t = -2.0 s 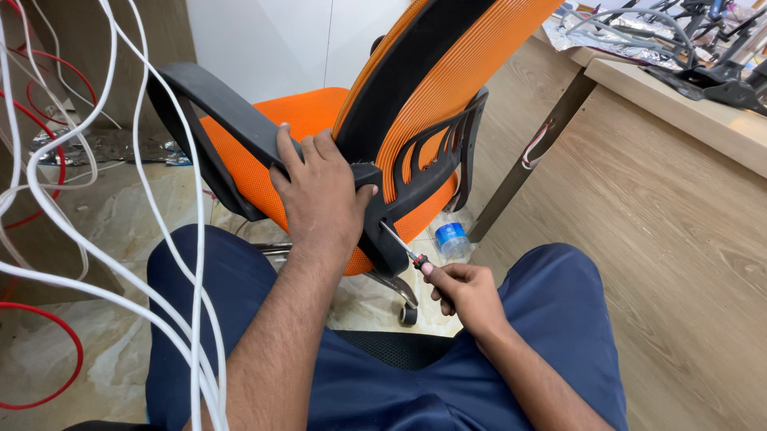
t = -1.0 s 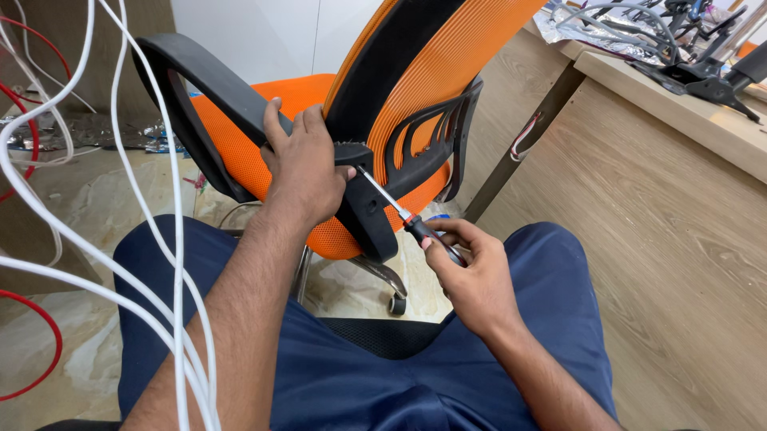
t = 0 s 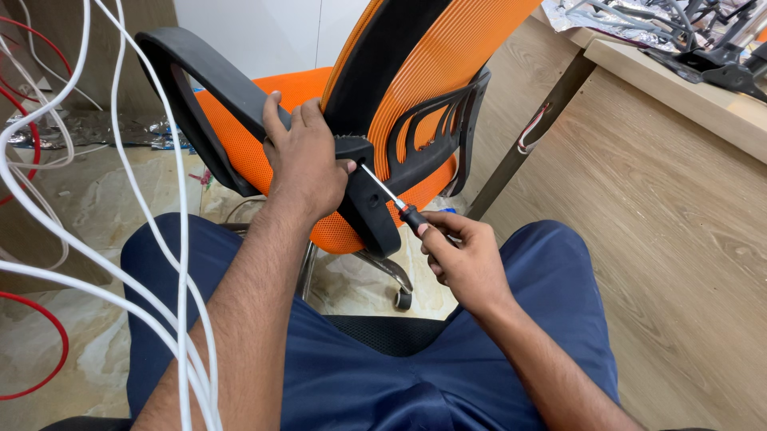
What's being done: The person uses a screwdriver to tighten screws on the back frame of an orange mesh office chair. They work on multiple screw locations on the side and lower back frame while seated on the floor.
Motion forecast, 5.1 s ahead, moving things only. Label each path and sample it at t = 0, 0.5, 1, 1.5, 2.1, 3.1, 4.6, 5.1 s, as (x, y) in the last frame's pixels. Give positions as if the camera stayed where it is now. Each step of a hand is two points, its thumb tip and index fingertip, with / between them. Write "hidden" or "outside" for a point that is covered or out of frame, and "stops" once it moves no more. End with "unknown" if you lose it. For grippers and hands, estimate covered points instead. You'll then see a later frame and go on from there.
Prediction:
black and red screwdriver: (410, 215) (415, 214) (413, 214) (416, 237) (464, 245) (483, 237) (462, 255) (463, 253)
orange mesh office chair: (356, 120) (357, 114) (357, 116) (357, 118) (358, 131) (360, 130) (345, 149) (345, 150)
left hand: (349, 168)/(312, 103) (349, 169)/(312, 107) (348, 169)/(309, 107) (349, 168)/(313, 103) (230, 154)/(162, 61) (361, 140)/(362, 118) (401, 170)/(406, 130) (406, 174)/(406, 129)
right hand: (422, 227)/(414, 220) (436, 215)/(413, 224) (414, 235)/(418, 209) (426, 252)/(417, 241) (472, 251)/(458, 251) (490, 251)/(479, 240) (465, 266)/(457, 260) (468, 263)/(458, 257)

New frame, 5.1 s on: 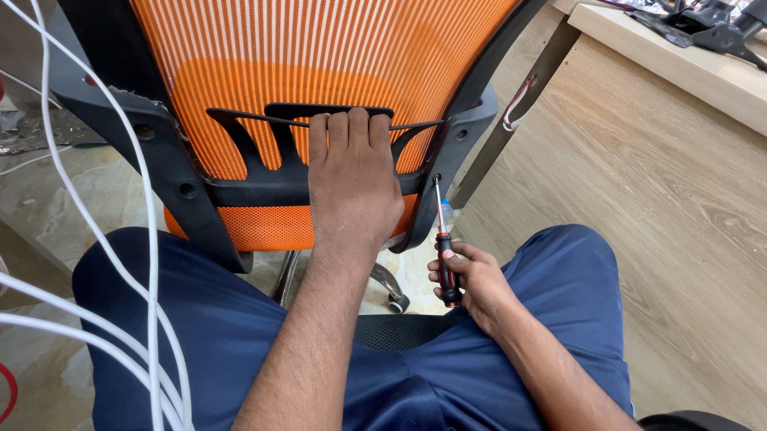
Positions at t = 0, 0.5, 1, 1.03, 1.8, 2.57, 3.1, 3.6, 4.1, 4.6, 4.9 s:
black and red screwdriver: (443, 242) (453, 238) (456, 238) (456, 238) (459, 234) (458, 236) (454, 234) (455, 237) (463, 236) (495, 198) (489, 193)
left hand: (375, 163)/(371, 117) (382, 169)/(375, 122) (377, 169)/(375, 132) (377, 170)/(374, 132) (379, 178)/(376, 135) (380, 175)/(376, 128) stops
right hand: (448, 252)/(439, 246) (454, 250)/(454, 241) (465, 241)/(449, 243) (466, 241)/(448, 243) (462, 238)/(455, 238) (455, 240)/(459, 239) (465, 228)/(442, 238) (446, 241)/(455, 238) (474, 227)/(445, 242) (503, 203)/(485, 202) (495, 196)/(480, 200)

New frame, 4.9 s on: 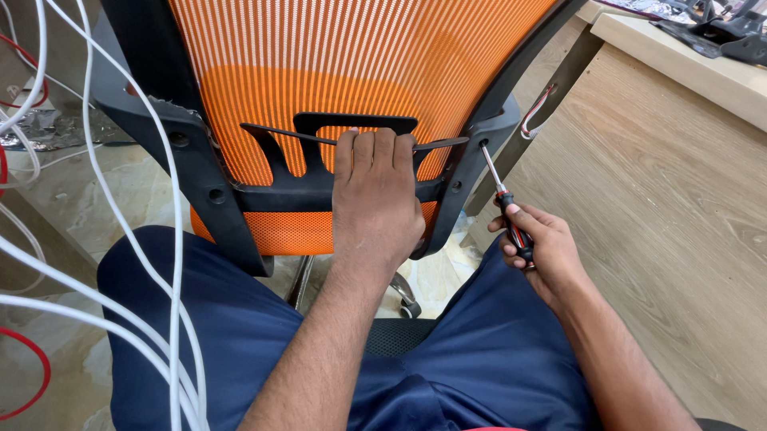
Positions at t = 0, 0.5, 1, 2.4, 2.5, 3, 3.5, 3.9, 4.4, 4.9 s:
black and red screwdriver: (506, 202) (514, 191) (515, 190) (491, 223) (485, 229) (469, 236) stops
left hand: (396, 185)/(398, 137) (403, 196)/(395, 143) (407, 201)/(397, 146) (396, 189)/(408, 123) (396, 187)/(407, 122) (393, 182)/(402, 124) (393, 180)/(402, 127) (394, 181)/(403, 129) (402, 186)/(407, 129) (402, 189)/(404, 129)
right hand: (512, 206)/(497, 209) (520, 203)/(515, 199) (528, 190)/(505, 191) (497, 229)/(482, 234) (491, 236)/(477, 242) (473, 242)/(461, 246) (471, 244)/(463, 246) (471, 246)/(478, 239) (480, 238)/(473, 242) (462, 245)/(472, 246)

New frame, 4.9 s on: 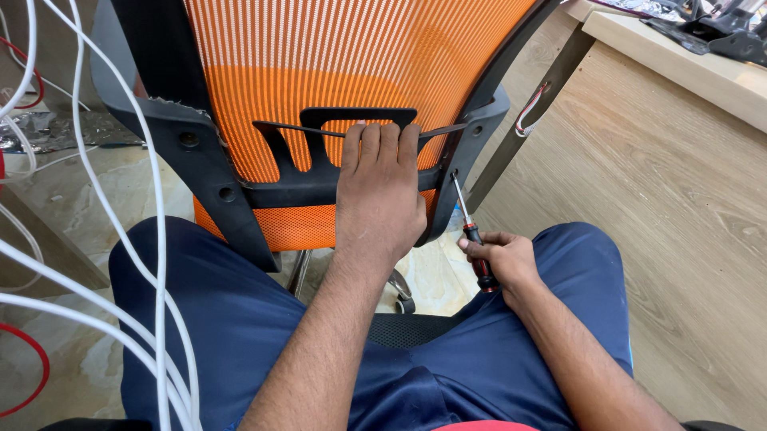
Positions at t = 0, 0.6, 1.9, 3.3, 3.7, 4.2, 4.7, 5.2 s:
right hand: (462, 242)/(471, 243) (479, 238)/(462, 244) (476, 237)/(478, 232) (495, 227)/(466, 245) (488, 231)/(469, 244) (493, 227)/(465, 241) (483, 225)/(464, 241) (486, 222)/(464, 242)

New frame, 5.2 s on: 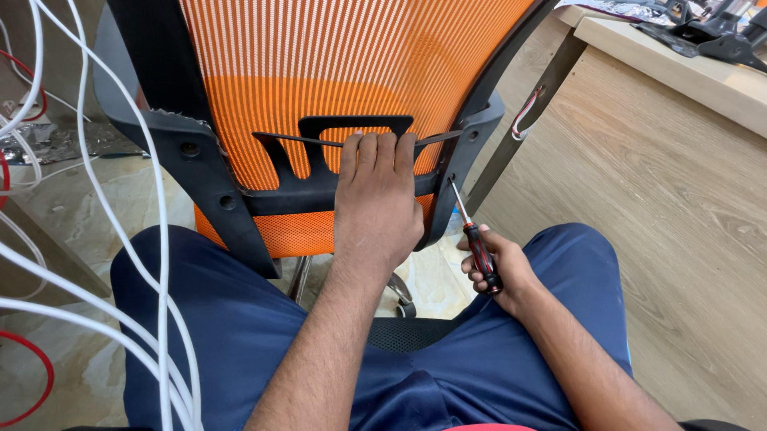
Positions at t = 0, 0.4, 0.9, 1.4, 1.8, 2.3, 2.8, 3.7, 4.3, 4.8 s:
black and red screwdriver: (472, 233) (473, 234) (470, 235) (469, 235) (468, 236) (468, 235) (466, 237) (465, 237) (490, 209) (490, 194)
right hand: (483, 228)/(462, 247) (470, 230)/(468, 249) (467, 235)/(464, 249) (459, 239)/(461, 251) (458, 243)/(466, 248) (464, 245)/(462, 249) (472, 237)/(451, 251) (468, 248)/(455, 251) (496, 222)/(478, 224) (499, 205)/(477, 208)

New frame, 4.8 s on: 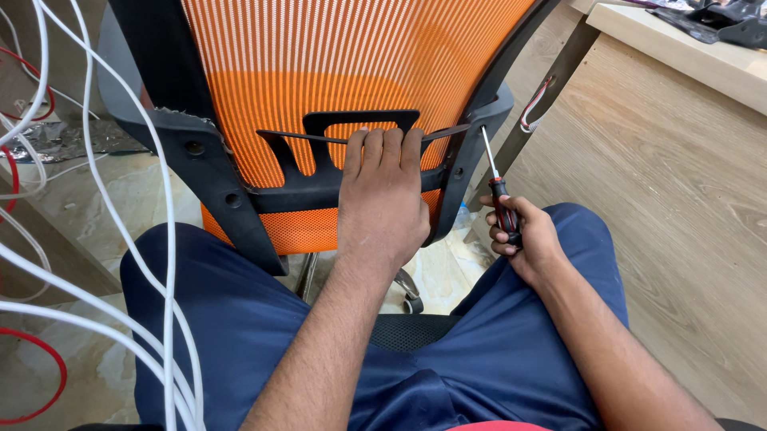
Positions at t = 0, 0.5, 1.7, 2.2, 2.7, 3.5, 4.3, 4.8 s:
black and red screwdriver: (497, 188) (496, 187) (506, 186) stops
left hand: (400, 191)/(406, 133) (403, 187)/(410, 131) (413, 175)/(402, 136) (406, 187)/(401, 150) stops
right hand: (507, 199)/(485, 202) (505, 200)/(483, 203) (520, 195)/(495, 196) (507, 191)/(501, 191) (514, 192)/(508, 202) (522, 187)/(513, 198) (516, 190)/(505, 204) (520, 186)/(506, 208)

